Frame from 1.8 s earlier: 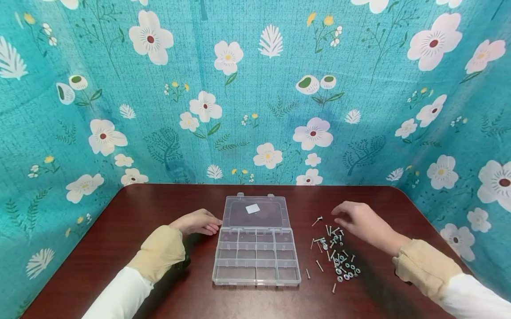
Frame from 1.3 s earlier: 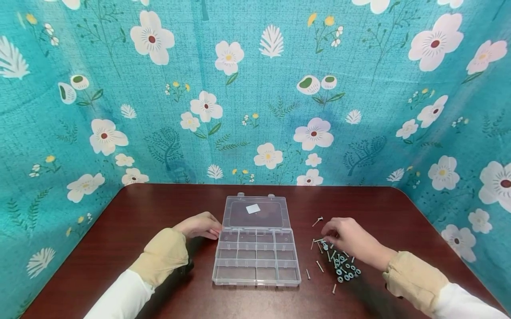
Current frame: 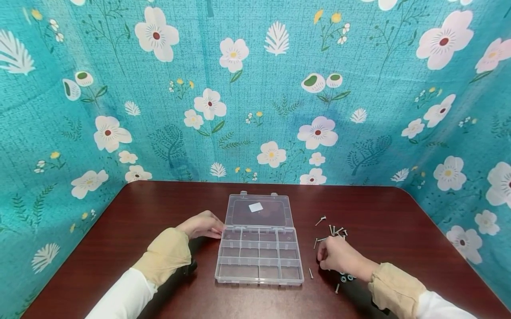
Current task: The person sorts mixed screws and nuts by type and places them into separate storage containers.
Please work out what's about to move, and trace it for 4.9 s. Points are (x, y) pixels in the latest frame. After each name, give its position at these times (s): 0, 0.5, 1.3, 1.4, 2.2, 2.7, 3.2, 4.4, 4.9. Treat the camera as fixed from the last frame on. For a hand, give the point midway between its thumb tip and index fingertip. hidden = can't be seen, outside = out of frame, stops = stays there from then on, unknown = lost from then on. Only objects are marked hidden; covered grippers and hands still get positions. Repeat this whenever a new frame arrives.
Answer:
small silver screw: (321, 264) (322, 227) (316, 215) (312, 215) (286, 222) (284, 229) (279, 238) stops
right hand: (326, 263) (328, 229) (319, 212) (315, 212) (291, 223) (289, 229) (291, 232) (324, 263) (337, 283)

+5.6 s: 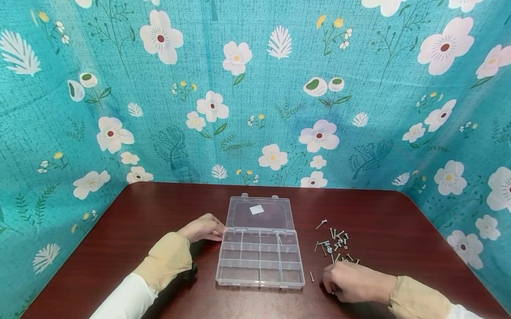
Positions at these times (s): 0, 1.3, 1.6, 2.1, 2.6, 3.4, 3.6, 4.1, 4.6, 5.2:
small silver screw: (334, 292) (317, 264) (313, 258) (303, 238) (289, 228) (286, 236) (289, 241) stops
right hand: (339, 292) (319, 264) (316, 257) (305, 238) (291, 227) (289, 233) (290, 233) (294, 241) (303, 250) (314, 269)

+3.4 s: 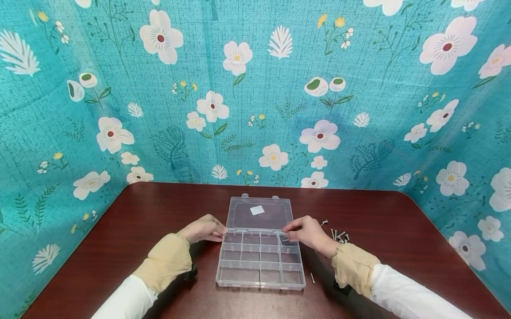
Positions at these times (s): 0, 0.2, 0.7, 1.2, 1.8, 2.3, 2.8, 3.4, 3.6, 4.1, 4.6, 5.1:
small silver screw: (312, 278) (312, 278) (312, 278) (312, 278) (312, 278) (312, 278) (310, 281) (310, 274) (308, 262) (306, 235) (297, 224) (289, 229)
right hand: (290, 234) (291, 234) (294, 242) (304, 251) (315, 271) (318, 282) (319, 285) (320, 277) (316, 265) (312, 238) (300, 227) (295, 231)

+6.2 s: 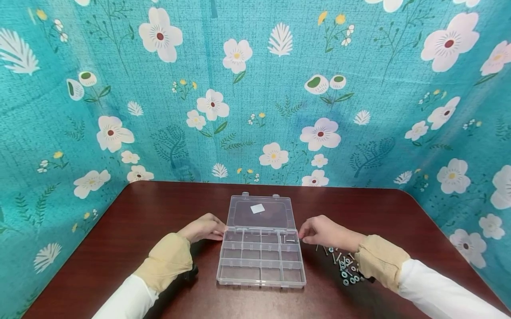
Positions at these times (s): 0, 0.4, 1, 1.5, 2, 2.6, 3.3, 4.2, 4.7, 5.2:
small silver screw: (334, 258) (334, 258) (334, 258) (333, 258) (329, 260) (323, 256) (310, 240) (288, 228) (287, 232) (285, 246)
right hand: (306, 240) (318, 246) (333, 253) (337, 259) (335, 261) (331, 259) (316, 243) (292, 229) (292, 233) (294, 233)

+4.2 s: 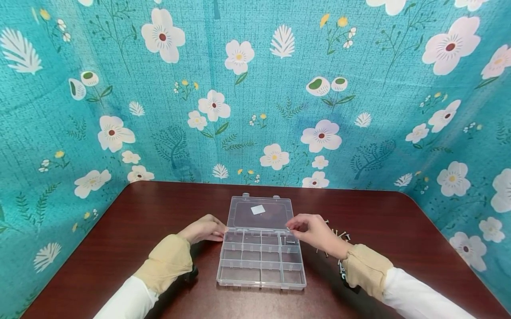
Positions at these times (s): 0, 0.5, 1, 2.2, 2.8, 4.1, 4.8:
small silver screw: (289, 229) (288, 233) (286, 248) stops
small silver screw: (339, 259) (339, 259) (339, 259) hidden (336, 257) (328, 248) (312, 235)
right hand: (293, 230) (293, 234) (294, 234) (331, 252) (341, 260) (335, 252) (319, 238)

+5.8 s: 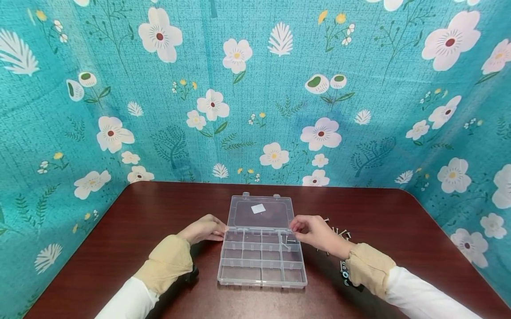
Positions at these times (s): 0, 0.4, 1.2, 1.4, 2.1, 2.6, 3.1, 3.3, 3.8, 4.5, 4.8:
small silver screw: (292, 229) (292, 232) (290, 245) stops
small silver screw: (341, 264) (341, 264) (341, 264) (341, 264) (339, 265) (333, 267) (323, 259) (317, 254) (305, 234) (291, 234) (291, 243)
right hand: (297, 233) (296, 233) (316, 246) (325, 253) (344, 267) (341, 268) (329, 264) (324, 257) (309, 238) (295, 234) (299, 232)

